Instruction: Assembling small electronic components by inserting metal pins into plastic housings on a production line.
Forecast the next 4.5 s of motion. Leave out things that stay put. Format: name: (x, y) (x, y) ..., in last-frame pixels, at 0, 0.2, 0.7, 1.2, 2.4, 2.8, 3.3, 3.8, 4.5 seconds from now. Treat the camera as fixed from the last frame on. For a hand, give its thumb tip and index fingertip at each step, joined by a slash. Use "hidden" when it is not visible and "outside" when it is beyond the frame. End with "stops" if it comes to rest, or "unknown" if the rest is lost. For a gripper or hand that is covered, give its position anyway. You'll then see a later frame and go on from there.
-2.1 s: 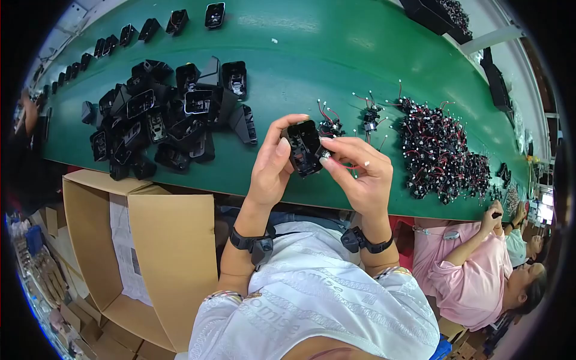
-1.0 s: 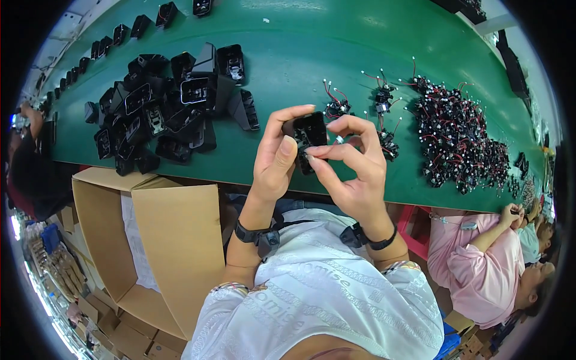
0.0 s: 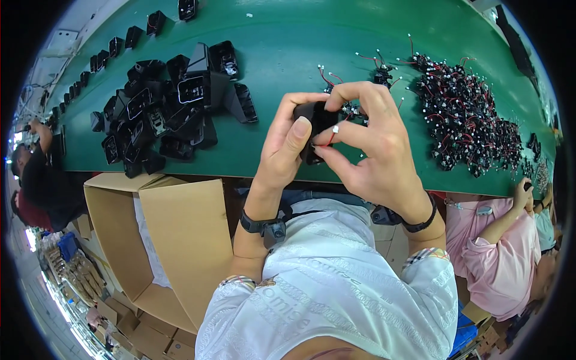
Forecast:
black plastic housing: (316, 129) (321, 122) (315, 130) (308, 137) (286, 84) outside outside outside outside
black plastic housing: (239, 103) (239, 103) (239, 103) (239, 103) (239, 103) (239, 103) (239, 103) (256, 107) (284, 126)
small wired circuit component: (315, 145) (313, 137) (306, 142) (305, 152) (289, 102) (318, 5) outside outside outside
left hand: (298, 119)/(323, 99) (293, 99)/(332, 98) (286, 108)/(323, 102) (262, 115)/(318, 103) (273, 115)/(274, 99) (251, 121)/(239, 109) (265, 111)/(235, 104) (265, 119)/(240, 96) (292, 156)/(282, 91)
right hand: (325, 150)/(327, 139) (322, 140)/(325, 131) (322, 152)/(323, 143) (312, 171)/(312, 145) (349, 108)/(341, 68) (334, 17)/outside (336, 11)/outside (381, 98)/(380, 86) (365, 83)/(358, 67)

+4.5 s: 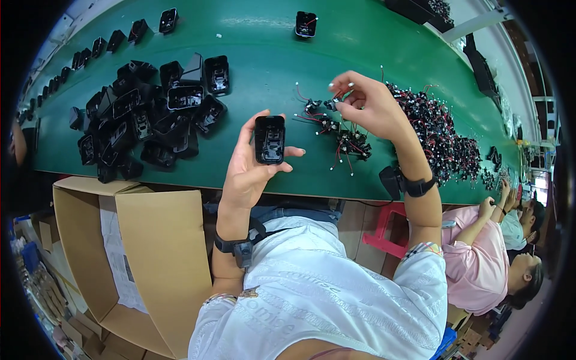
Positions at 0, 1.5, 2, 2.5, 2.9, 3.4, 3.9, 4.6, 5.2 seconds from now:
black plastic housing: (270, 139) (290, 139) (293, 141) (294, 144) (292, 148) (290, 145) (294, 146) (301, 163) (298, 166)
small wired circuit component: (333, 104) (330, 150) (323, 153) (309, 153) (301, 166) (299, 164) (300, 162) (298, 173) (295, 174)
left hand: (275, 168)/(268, 110) (298, 164)/(281, 106) (298, 165)/(281, 108) (296, 172)/(282, 111) (295, 177)/(289, 116) (293, 173)/(280, 113) (295, 175)/(285, 118) (303, 202)/(297, 131) (299, 194)/(296, 142)
right hand: (340, 107)/(335, 93) (333, 157)/(329, 135) (322, 164)/(331, 137) (316, 160)/(315, 141) (309, 171)/(291, 155) (304, 167)/(301, 159) (313, 167)/(310, 164) (307, 178)/(312, 177) (304, 183)/(302, 171)

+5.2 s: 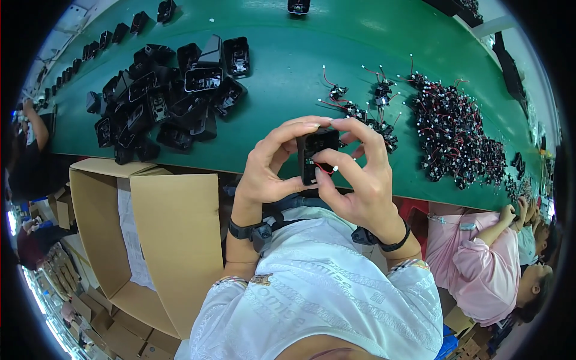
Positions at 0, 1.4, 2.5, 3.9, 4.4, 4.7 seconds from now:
black plastic housing: (317, 155) (323, 139) (324, 126) outside outside outside
black plastic housing: (237, 57) (237, 57) (237, 57) (239, 48) (265, 59) (281, 65)
black plastic housing: (211, 51) (211, 51) (211, 51) (214, 47) (228, 50) (218, 46)
small wired circuit component: (314, 163) hidden hidden outside (304, 1) (299, 4)
left hand: (317, 184)/(316, 128) (338, 169)/(324, 103) (352, 155)/(340, 89) (255, 62)/(240, 37) (271, 68)/(266, 41) (275, 47)/(282, 42)
right hand: (323, 172)/(322, 160) (347, 170)/(339, 146) (353, 152)/(349, 137) (319, 19)/outside (313, 21)/outside (319, 21)/outside

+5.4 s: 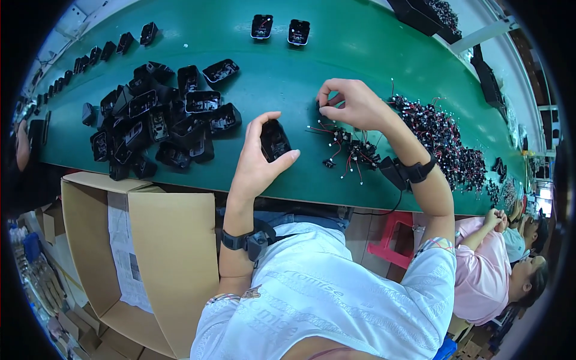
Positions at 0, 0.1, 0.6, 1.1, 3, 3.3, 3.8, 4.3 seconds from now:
black plastic housing: (275, 141) (277, 141) (300, 120) (303, 140) (309, 145) (307, 142) (309, 147) (308, 149)
small wired circuit component: (322, 106) (324, 107) (334, 106) (331, 143) (317, 159) (322, 163) (317, 160) (318, 169)
left hand: (295, 153)/(277, 117) (297, 154)/(281, 114) (322, 130)/(309, 101) (310, 160)/(311, 113) (311, 167)/(307, 118) (308, 165)/(303, 114) (310, 170)/(308, 119) (310, 173)/(304, 119)
right hand: (325, 112)/(325, 104) (327, 112)/(324, 102) (334, 115)/(324, 91) (331, 153)/(329, 139) (327, 161)/(329, 155) (330, 170)/(336, 165) (323, 164)/(328, 158) (325, 170)/(329, 166)

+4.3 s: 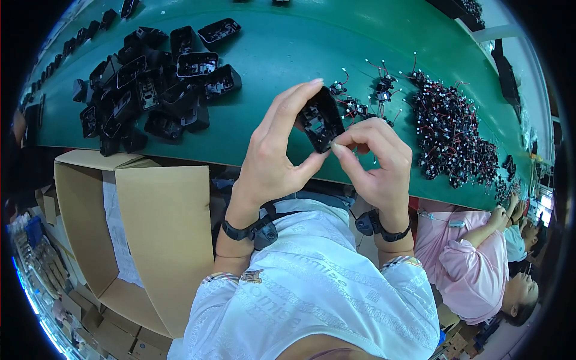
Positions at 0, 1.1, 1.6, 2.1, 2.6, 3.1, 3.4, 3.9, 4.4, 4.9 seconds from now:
black plastic housing: (320, 120) (325, 126) (306, 93) (267, 56) outside outside outside stops
black plastic housing: (221, 82) (221, 82) (221, 82) (221, 82) (221, 82) (234, 85) (260, 97) (261, 101) (274, 110) (294, 127)
small wired circuit component: (330, 144) (326, 144) (338, 107) hidden hidden hidden hidden hidden hidden hidden
small wired circuit component: hidden hidden hidden hidden (337, 88) (337, 88) (337, 88) (334, 88) (331, 94) (321, 135)
left hand: (321, 148)/(318, 84) (326, 160)/(313, 77) (343, 128)/(305, 57) (333, 105)/(314, 45) (257, 88)/(246, 68) (251, 89)/(242, 69) (267, 96)/(263, 79) (280, 109)/(260, 77) (299, 126)/(274, 78) (319, 154)/(320, 121)
right hand: (338, 146)/(344, 141) (337, 165)/(328, 130) (352, 136)/(337, 109) (364, 94)/(332, 79) (313, 8)/outside (306, 4)/outside (352, 48)/(351, 40) (341, 94)/(341, 85) (341, 96)/(347, 92) (327, 138)/(336, 133)

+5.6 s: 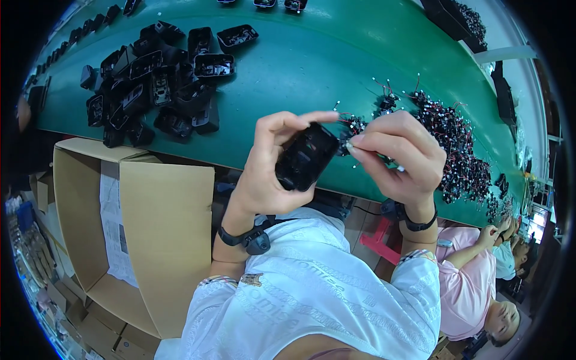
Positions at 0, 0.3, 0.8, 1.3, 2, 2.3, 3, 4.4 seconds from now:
black plastic housing: (307, 157) (299, 170) (306, 149) (312, 145) (308, 136) (310, 146) (319, 119) outside
small wired circuit component: (349, 146) (318, 175) (307, 157) (311, 158) (310, 148) (311, 161) (321, 131) (309, 3)
left hand: (319, 177)/(309, 126) (294, 195)/(321, 141) (286, 148)/(321, 117) (285, 118)/(320, 118) (278, 116)/(316, 106) (296, 132)/(316, 112) (296, 102)/(311, 89) (295, 118)/(278, 82)
right hand: (354, 149)/(359, 141) (335, 180)/(332, 169) (319, 169)/(319, 159) (321, 161)/(325, 152) (317, 150)/(321, 143) (318, 162)/(318, 153) (323, 150)/(326, 122) (371, 110)/(369, 94)

